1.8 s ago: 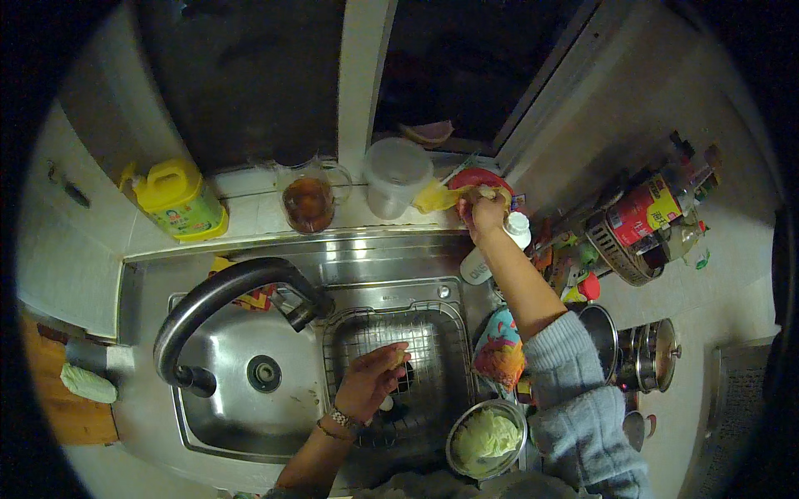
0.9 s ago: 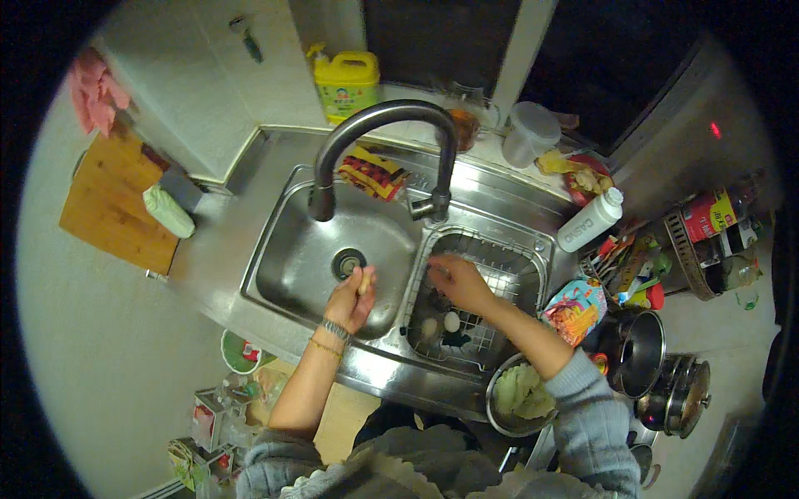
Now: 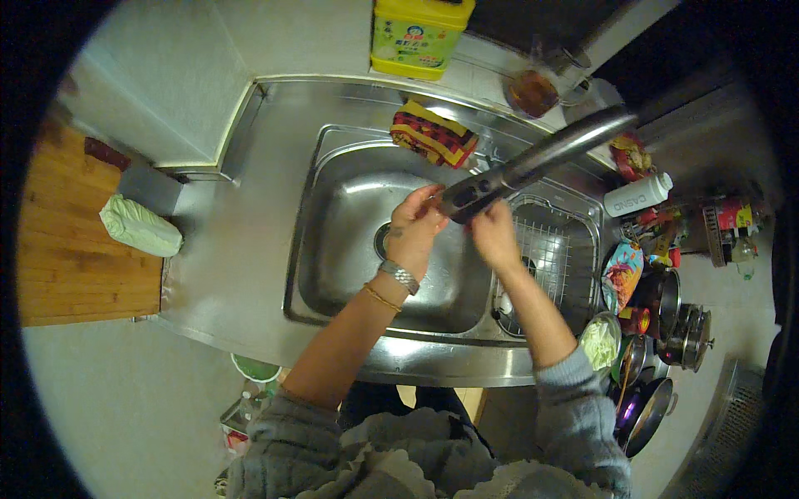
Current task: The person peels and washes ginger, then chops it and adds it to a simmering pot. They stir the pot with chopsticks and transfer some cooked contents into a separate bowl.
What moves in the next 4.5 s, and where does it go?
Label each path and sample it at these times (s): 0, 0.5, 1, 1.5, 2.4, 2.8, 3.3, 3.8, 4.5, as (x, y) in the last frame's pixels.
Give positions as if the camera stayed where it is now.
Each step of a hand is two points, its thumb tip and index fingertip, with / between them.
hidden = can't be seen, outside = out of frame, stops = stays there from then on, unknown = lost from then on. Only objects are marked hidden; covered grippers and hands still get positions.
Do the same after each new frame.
left hand: (439, 209)/(440, 188) (434, 229)/(437, 217) (440, 230)/(443, 219) (439, 238)/(441, 220) (433, 227)/(435, 214) (435, 227)/(433, 224) (432, 226)/(432, 218) (436, 228)/(435, 223) (441, 233)/(437, 229)
right hand: (469, 203)/(462, 206) (446, 218)/(437, 209) (456, 228)/(447, 217) (453, 233)/(442, 233) (450, 237)/(442, 235) (451, 233)/(446, 226) (463, 224)/(453, 214) (456, 234)/(453, 221) (452, 239)/(454, 222)

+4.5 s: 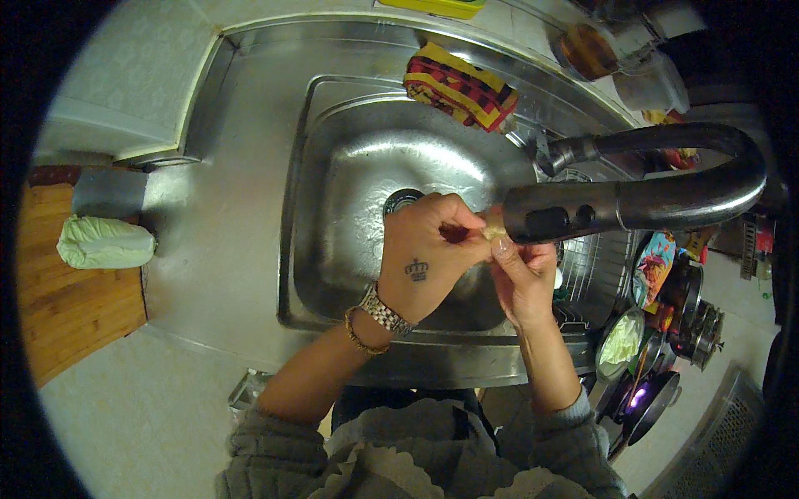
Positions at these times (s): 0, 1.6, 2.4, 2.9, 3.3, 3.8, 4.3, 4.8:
small ginger piece: (493, 231) (481, 231) (482, 228) (476, 227) (482, 218) (482, 223) (476, 219) (481, 226)
left hand: (482, 236)/(476, 228) (468, 231)/(472, 217) (470, 231)/(466, 222) (468, 229)/(462, 223) (464, 213)/(464, 206) (469, 219)/(466, 216) (464, 223)/(460, 218) (472, 233)/(470, 228)
right hand: (496, 243)/(499, 219) (494, 228)/(483, 214) (498, 231)/(492, 218) (488, 231)/(484, 222) (501, 223)/(492, 209) (486, 223)/(483, 203) (497, 221)/(489, 197) (488, 233)/(488, 215)

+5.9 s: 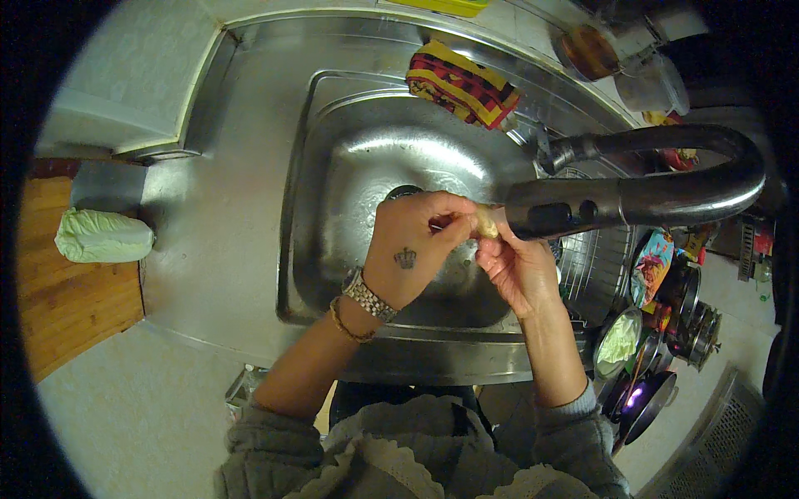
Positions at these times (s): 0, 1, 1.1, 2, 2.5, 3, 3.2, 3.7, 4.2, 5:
small ginger piece: (486, 225) hidden hidden (442, 272) (456, 356) (510, 370) (496, 370) (257, 387) (267, 285) (360, 372)
metal faucet lever: (542, 146) (532, 120) (529, 125) hidden hidden hidden hidden hidden (675, 242) hidden
left hand: (473, 222)/(470, 213) (428, 257)/(427, 248) (404, 259)/(404, 250) (230, 383)/(222, 377) (350, 367)/(353, 357) (434, 336)/(440, 276) (462, 401)/(480, 338) (287, 414)/(219, 365) (259, 321)/(247, 278) (360, 379)/(357, 358)
right hand: (502, 219)/(491, 207) (530, 133)/(524, 122) (529, 139)/(528, 125) (451, 279)/(438, 267) (485, 344)/(471, 352) (504, 390)/(527, 366) (493, 384)/(513, 368) (611, 416)/(650, 399) (481, 413)/(509, 372) (450, 315)/(454, 285)

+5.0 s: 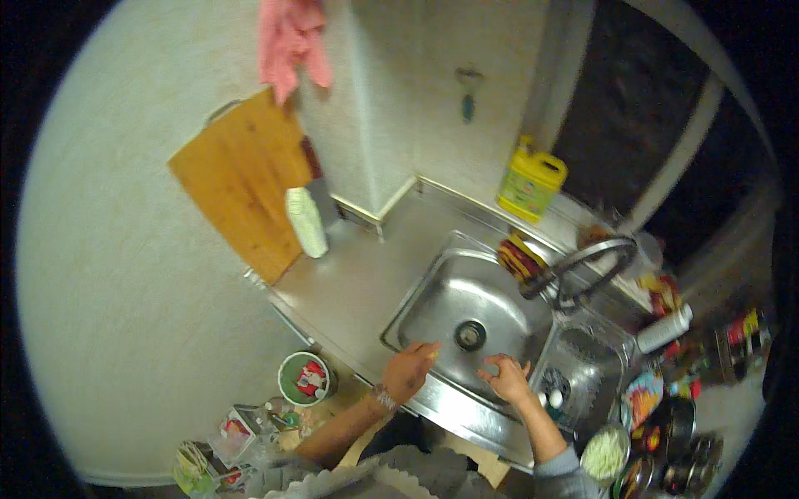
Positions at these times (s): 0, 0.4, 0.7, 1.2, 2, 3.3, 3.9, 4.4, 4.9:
small ginger piece: (432, 356) (313, 365) (289, 320) hidden hidden hidden hidden hidden hidden
cleaver with dark red handle: (322, 200) (322, 200) (322, 200) (335, 175) (426, 289) (476, 383) (495, 348) (476, 334) (489, 293)
napa cabbage head: (306, 222) (306, 222) (306, 222) (306, 222) (304, 220) (329, 216) (332, 216) (334, 211) (330, 241)
left hand: (429, 361)/(436, 345) (324, 360)/(323, 354) (291, 315)/(296, 316) (325, 227)/(327, 228) (320, 232)/(325, 236) (325, 240)/(320, 240) (325, 220)/(322, 217) (340, 235)/(317, 222) (341, 258)/(333, 256)
right hand: (483, 368)/(489, 353) (371, 286)/(374, 279) (323, 165)/(327, 173) (339, 154)/(329, 164) (415, 341)/(426, 311) (442, 397)/(465, 382) (447, 399)/(451, 402) (435, 385)/(437, 393) (469, 352)/(476, 352)

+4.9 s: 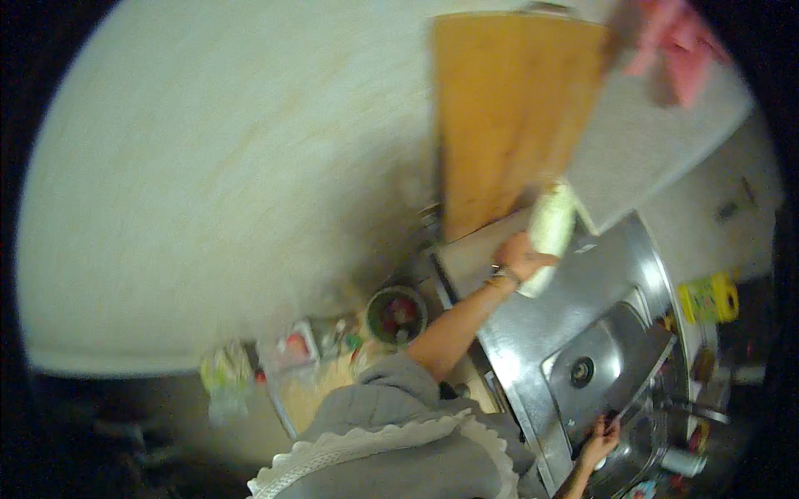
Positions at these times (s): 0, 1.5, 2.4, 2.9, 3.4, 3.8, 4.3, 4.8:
small ginger piece: hidden hidden hidden hidden hidden (447, 435) outside outside
cleaver with dark red handle: (639, 372) (573, 377) (548, 394) (528, 400) (565, 414) (605, 440) outside outside
napa cabbage head: (548, 235) (299, 371) (285, 357) (289, 349) (275, 352) (275, 352) hidden hidden
left hand: (553, 263)/(537, 247) (302, 372)/(316, 370) (295, 359)/(291, 363) (292, 351)/(287, 354) (287, 373)/(286, 376) (434, 443)/(448, 431) outside outside
right hand: (602, 417)/(605, 417) (572, 394)/(562, 406) (541, 420)/(536, 425) (524, 423)/(515, 434) (540, 442)/(534, 448) (570, 478)/(568, 486) outside outside

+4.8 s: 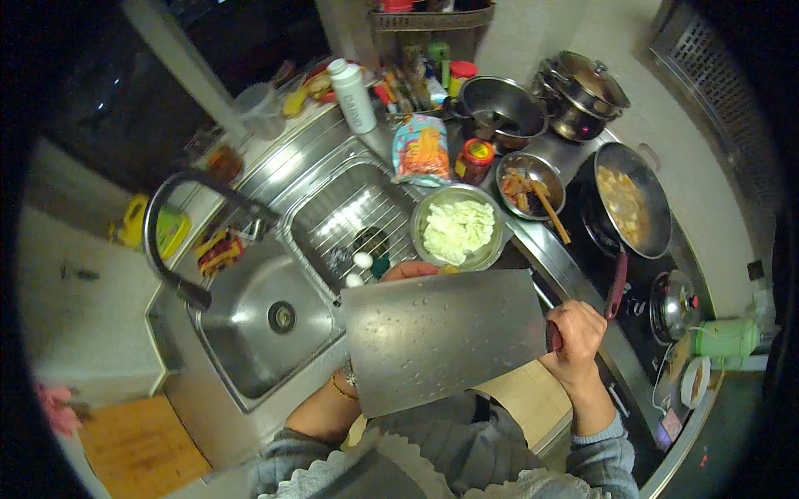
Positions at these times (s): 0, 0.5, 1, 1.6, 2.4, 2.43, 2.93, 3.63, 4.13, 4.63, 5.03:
small ginger piece: (448, 269) (550, 230) (662, 244) (652, 229) (643, 219) (644, 219) (647, 223) (642, 218) (646, 217) (649, 213) (652, 210)
cleaver with dark red handle: (447, 338) (521, 293) (631, 281) (650, 246) (627, 251) (628, 251) (647, 246) (632, 249) stops
left hand: (419, 297)/(431, 271) (535, 240)/(536, 229) (655, 246)/(653, 240) (646, 227)/(648, 221) (632, 210)/(632, 215) (634, 211)/(634, 216) (642, 225)/(644, 216) (627, 201)/(628, 207) (636, 208)/(636, 210) (644, 209)/(645, 204) (642, 202)/(644, 204)
right hand: (542, 328)/(551, 321) (600, 320)/(610, 310) (667, 303)/(677, 305) (667, 285)/(674, 282) (658, 293)/(668, 278) (658, 293)/(668, 278) (667, 286)/(675, 280) (663, 292)/(673, 277) (667, 285)/(674, 277) (663, 292)/(670, 283) (669, 292)/(675, 277)

